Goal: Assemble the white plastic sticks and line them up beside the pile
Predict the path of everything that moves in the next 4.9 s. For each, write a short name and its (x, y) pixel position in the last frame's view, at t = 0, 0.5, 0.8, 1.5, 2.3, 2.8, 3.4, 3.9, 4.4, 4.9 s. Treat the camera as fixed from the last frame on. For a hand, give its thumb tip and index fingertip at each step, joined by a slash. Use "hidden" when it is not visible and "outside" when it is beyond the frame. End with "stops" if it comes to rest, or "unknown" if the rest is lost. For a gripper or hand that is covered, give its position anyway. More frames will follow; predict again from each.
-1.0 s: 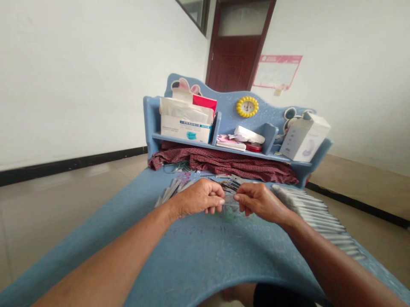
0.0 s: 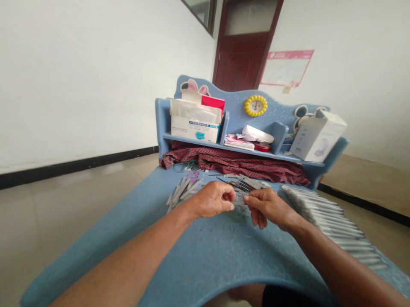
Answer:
white plastic stick: (240, 200) (235, 201) (231, 187) (231, 192) (230, 194) (230, 193) (229, 187) (230, 189) (227, 185) (228, 179)
left hand: (233, 208)/(234, 206) (231, 206)/(231, 206) (217, 172)/(214, 170) (206, 196)/(211, 198) (209, 195)/(208, 198) (211, 191)/(212, 193) (215, 177)/(211, 178) (217, 179)/(212, 181) (221, 171)/(216, 175) (226, 173)/(224, 180)
right hand: (243, 198)/(252, 212) (239, 204)/(240, 208) (241, 190)/(242, 194) (248, 197)/(249, 201) (247, 198)/(247, 203) (246, 199)/(246, 202) (241, 196)/(242, 202) (242, 196)/(243, 205) (235, 197)/(236, 204) (237, 187)/(233, 184)

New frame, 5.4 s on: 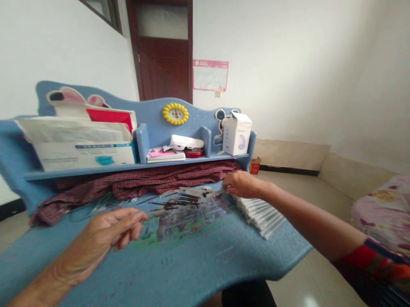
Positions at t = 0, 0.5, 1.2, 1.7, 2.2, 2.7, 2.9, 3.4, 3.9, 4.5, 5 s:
white plastic stick: (217, 194) (261, 205) (253, 205) hidden hidden hidden hidden hidden hidden hidden hidden
left hand: (143, 215)/(146, 223) (153, 220)/(153, 227) (156, 225)/(154, 235) (156, 232)/(154, 241) (153, 228)/(153, 230) (148, 225)/(156, 222) (145, 222)/(152, 218) (147, 226)/(154, 222) (144, 227)/(150, 225) (148, 228)/(155, 226) (153, 231)/(159, 231)
right hand: (229, 191)/(226, 193) (270, 204)/(269, 206) (259, 203)/(258, 206) (204, 196)/(205, 193) (201, 195)/(201, 195) (166, 208)/(169, 211) (197, 205)/(198, 205) (204, 208)/(202, 205) (208, 205)/(210, 209) (211, 204)/(213, 207) (203, 196)/(203, 202)

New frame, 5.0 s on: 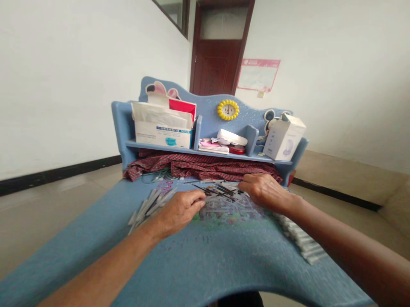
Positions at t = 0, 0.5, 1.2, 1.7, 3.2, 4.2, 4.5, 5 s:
white plastic stick: (204, 197) (205, 188) (210, 196) (215, 206) (216, 216) (217, 212) stops
left hand: (204, 204)/(207, 206) (205, 194)/(206, 194) (206, 202)/(208, 205) (209, 214)/(212, 214) (211, 224)/(213, 226) (212, 220)/(212, 222) (213, 221)/(212, 220) (213, 220)/(212, 218)
right hand: (248, 188)/(245, 194) (252, 185)/(251, 187) (248, 197)/(247, 197) (229, 206)/(229, 208) (224, 219)/(226, 221) (228, 210)/(225, 216) (224, 209)/(229, 222) (225, 210)/(229, 220)

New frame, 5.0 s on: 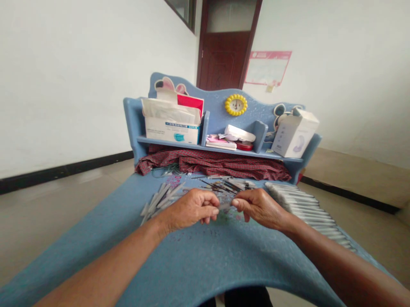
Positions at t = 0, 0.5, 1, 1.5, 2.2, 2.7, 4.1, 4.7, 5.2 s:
white plastic stick: (225, 206) (224, 208) (224, 212) (219, 197) (210, 194) (208, 198) (209, 195) (211, 194) (212, 191)
left hand: (220, 213)/(219, 212) (220, 217)/(219, 216) (216, 222)/(218, 220) (212, 206)/(213, 206) (178, 190)/(180, 193) (175, 201)/(177, 205) (195, 175)/(189, 182) (200, 179)/(192, 186) (208, 182)/(203, 189)
right hand: (232, 205)/(236, 214) (231, 205)/(239, 219) (227, 210)/(238, 223) (223, 194)/(230, 212) (230, 199)/(229, 204) (227, 205)/(227, 211) (223, 205)/(225, 215) (227, 204)/(226, 212) unknown

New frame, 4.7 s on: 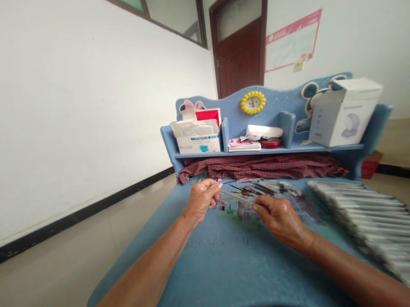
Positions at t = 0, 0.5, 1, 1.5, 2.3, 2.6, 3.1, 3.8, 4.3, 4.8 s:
white plastic stick: (238, 198) (239, 194) (278, 199) (407, 231) hidden hidden hidden hidden hidden hidden
thin black pen refill: hidden hidden hidden hidden hidden hidden hidden (268, 189) (267, 198) (268, 202)
left hand: (225, 184)/(219, 191) (233, 186)/(230, 193) (233, 183)/(231, 194) (239, 192)/(231, 204) (237, 194)/(232, 205) (237, 195)/(231, 205) (236, 197)/(235, 197) (236, 199)/(240, 200) (233, 198)/(237, 198) (235, 202)/(240, 203)

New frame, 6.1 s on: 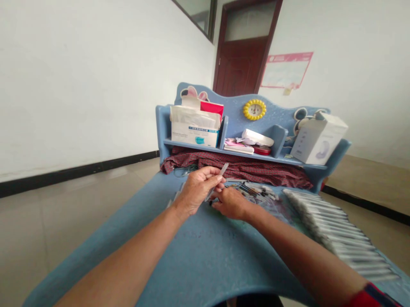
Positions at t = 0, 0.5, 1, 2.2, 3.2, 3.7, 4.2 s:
white plastic stick: (218, 177) (223, 179) (230, 188) (233, 197) (236, 202) stops
left hand: (224, 178)/(223, 176) (224, 183)/(225, 182) (231, 193)/(231, 192) (232, 200)/(232, 200) (233, 207)/(232, 209) (231, 206)/(231, 207) (231, 204)/(231, 205)
right hand: (214, 205)/(213, 201) (229, 189)/(230, 194) (245, 180)/(242, 184) (243, 192)/(243, 196) (240, 197)/(248, 209) (242, 201)/(242, 206) (242, 196)/(244, 208)

